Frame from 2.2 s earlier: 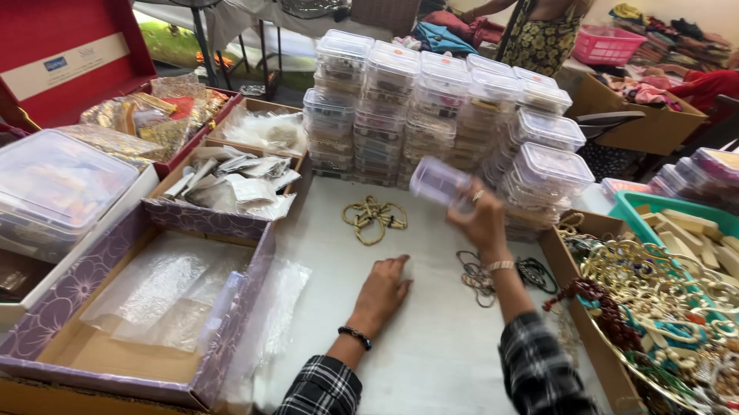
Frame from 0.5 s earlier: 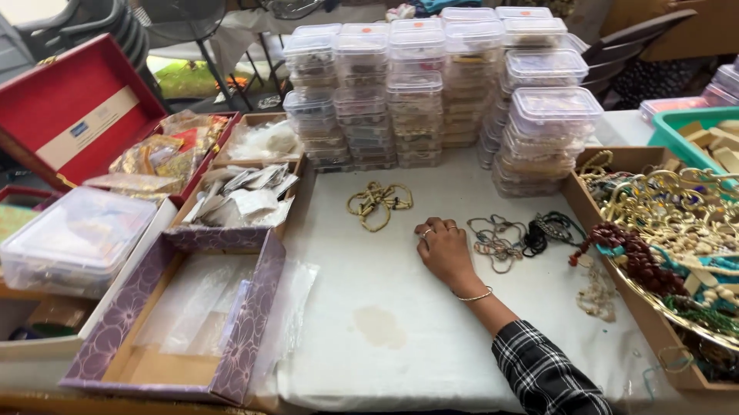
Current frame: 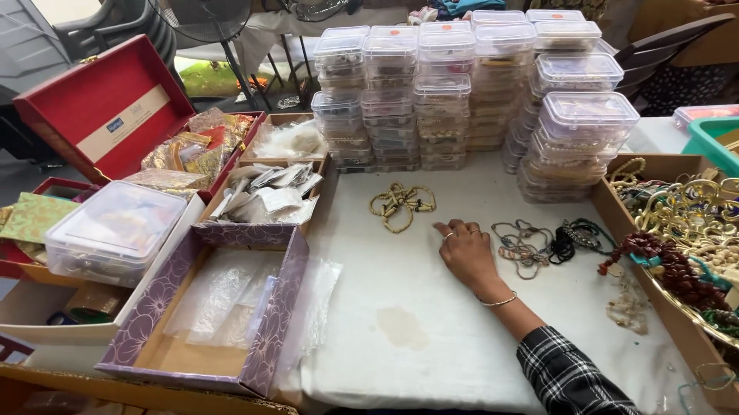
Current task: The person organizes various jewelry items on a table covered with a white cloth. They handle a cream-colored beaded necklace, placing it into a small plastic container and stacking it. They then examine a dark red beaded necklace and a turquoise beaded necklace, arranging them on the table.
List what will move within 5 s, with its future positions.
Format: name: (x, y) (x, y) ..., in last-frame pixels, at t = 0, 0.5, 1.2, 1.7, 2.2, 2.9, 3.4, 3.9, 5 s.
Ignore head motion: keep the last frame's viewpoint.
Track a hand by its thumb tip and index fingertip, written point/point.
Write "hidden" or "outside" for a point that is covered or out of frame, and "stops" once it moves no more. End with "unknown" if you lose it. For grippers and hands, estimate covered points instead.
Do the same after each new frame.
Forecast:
cream beaded necklace: (401, 204) (401, 204) (408, 214) (387, 209) (418, 198) (460, 174) (460, 189) (441, 236) (420, 198)
small clear hinged plastic container: hidden (165, 234) (352, 176) (362, 294) (442, 272) (439, 284) stops
small clear plastic container: hidden (95, 223) (304, 112) hidden hidden hidden hidden hidden hidden
right hand: (447, 243)/(438, 228) (437, 240)/(422, 223) (432, 234)/(424, 231) (419, 235)/(416, 229) (471, 166)/(460, 173) (503, 86)/(499, 92) (497, 99)/(492, 104) (471, 193)/(471, 195) (446, 144)/(436, 117)

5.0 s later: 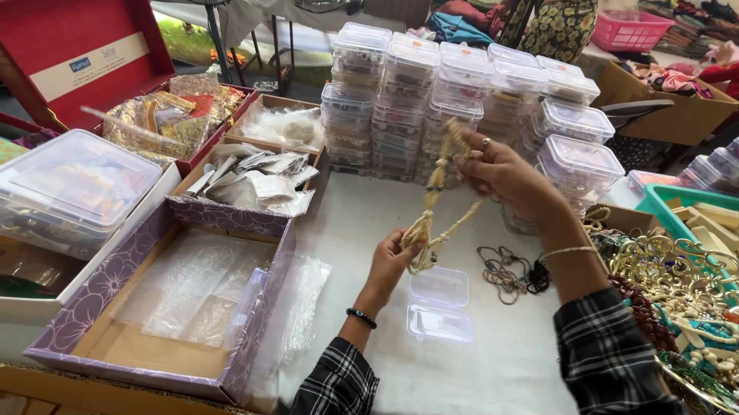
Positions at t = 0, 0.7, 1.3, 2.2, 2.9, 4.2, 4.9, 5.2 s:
cream beaded necklace: (436, 213) (449, 201) (427, 243) (426, 204) (394, 227) (404, 226) (389, 248) (415, 280)
left hand: (417, 242)/(420, 234) (406, 229)/(404, 210) (433, 255)/(457, 243) (381, 223)/(386, 219) (342, 215)/(355, 197) (342, 212)/(367, 197) (368, 207)/(397, 197) (424, 236)/(445, 219)
right hand: (466, 163)/(458, 136) (466, 97)/(456, 90) (429, 137)/(408, 120) (484, 106)/(482, 102) (464, 188)/(440, 167) (472, 182)/(457, 147) (416, 221)/(411, 190) (437, 259)/(424, 253)

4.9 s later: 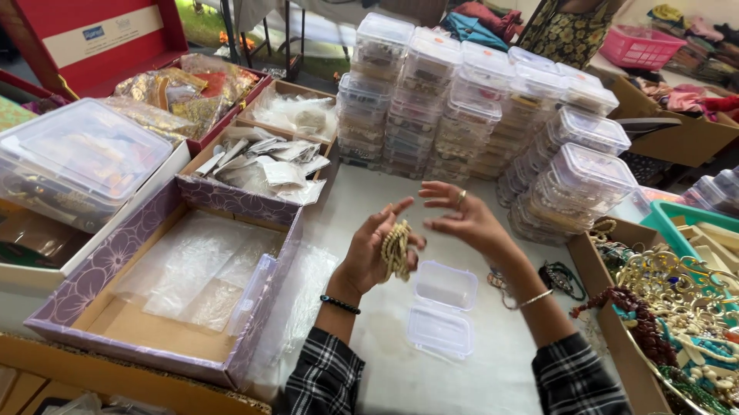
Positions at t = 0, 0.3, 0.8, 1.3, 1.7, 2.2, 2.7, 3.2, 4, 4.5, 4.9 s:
cream beaded necklace: (397, 249) (421, 283) (423, 258) (427, 265) (426, 277) (426, 276) (424, 279) (426, 280) (425, 283) (427, 271) (426, 272)
small clear hinged plastic container: (442, 308) (442, 308) (442, 308) (442, 308) (442, 308) (442, 308) (442, 308) (442, 308) (436, 281) (441, 270) (440, 270)
left hand: (380, 207)/(409, 199) (435, 240)/(455, 225) (419, 254)/(423, 233) (421, 263)/(427, 237) (416, 268)/(421, 260) (412, 265)/(418, 257) (410, 261)/(415, 252) (397, 324)/(421, 264) (415, 270)/(404, 257) (420, 282)/(415, 256) (418, 290)/(423, 261)
right hand: (427, 225)/(423, 193) (444, 264)/(430, 257) (439, 257)/(437, 239) (443, 270)/(438, 251) (449, 275)/(439, 265) (446, 270)/(440, 259) (447, 273)/(435, 267) (462, 258)/(443, 253) (444, 298)/(441, 272) (444, 289)/(443, 251) (445, 282)/(444, 258)

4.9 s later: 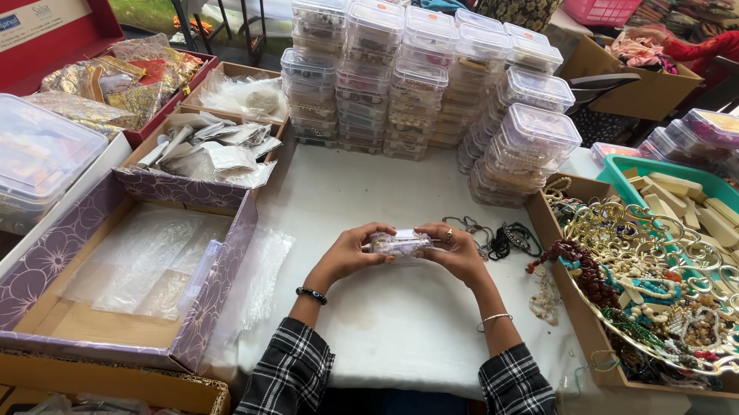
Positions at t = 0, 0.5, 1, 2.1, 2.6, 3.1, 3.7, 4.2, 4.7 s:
left hand: (391, 264)/(394, 235) (392, 261)/(396, 238) (386, 248)/(384, 222) (381, 248)/(383, 232) (384, 245)/(382, 234) (391, 245)/(372, 212) (384, 265)/(383, 228) (377, 260)/(389, 246) (383, 255)/(388, 247)
right hand: (418, 254)/(416, 231) (417, 254)/(417, 233) (414, 252)/(426, 225) (414, 253)/(423, 241) (417, 253)/(422, 238) (421, 236)/(415, 223) (420, 238)/(412, 230) (417, 239)/(411, 233) (415, 241)/(409, 233)

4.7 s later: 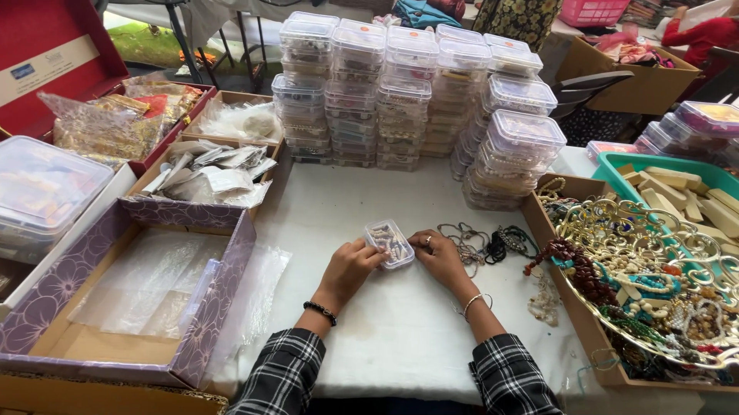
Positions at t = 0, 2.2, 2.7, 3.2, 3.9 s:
thin multicolored bead necklace: (465, 244) (465, 244) (457, 230) (449, 261) (426, 255)
black and dark green bead necklace: (510, 243) (510, 243) (504, 233) (442, 256) (414, 240)
right hand: (413, 249)/(407, 241) (411, 246)/(405, 242) (452, 241)/(458, 240) (491, 241)/(493, 227) (475, 222)/(468, 212)

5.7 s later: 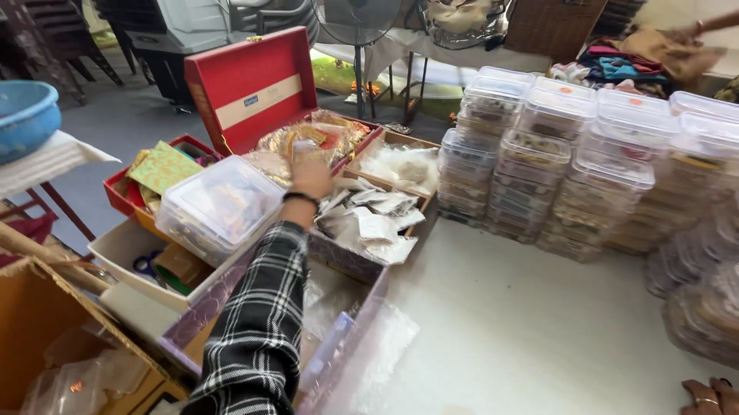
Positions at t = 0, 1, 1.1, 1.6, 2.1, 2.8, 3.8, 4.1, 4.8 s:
gold patterned pouch: (294, 148) (513, 298) (534, 347) (555, 349) (546, 339) (531, 335) stops
dark red beaded necklace: outside outside outside outside outside outside outside outside (585, 383)
left hand: (331, 180)/(323, 180) (559, 263)/(575, 256) (587, 318)/(599, 310) (526, 318)/(524, 295) (530, 333)/(527, 303) (570, 413)/(571, 392) (576, 400)/(569, 387) (570, 390)/(564, 374) (519, 339)/(513, 341)
right hand: (689, 388)/(693, 382) (628, 379)/(644, 337) (633, 381)/(636, 333) (608, 376)/(615, 356) (610, 374)/(625, 351) outside outside outside outside/(609, 402)

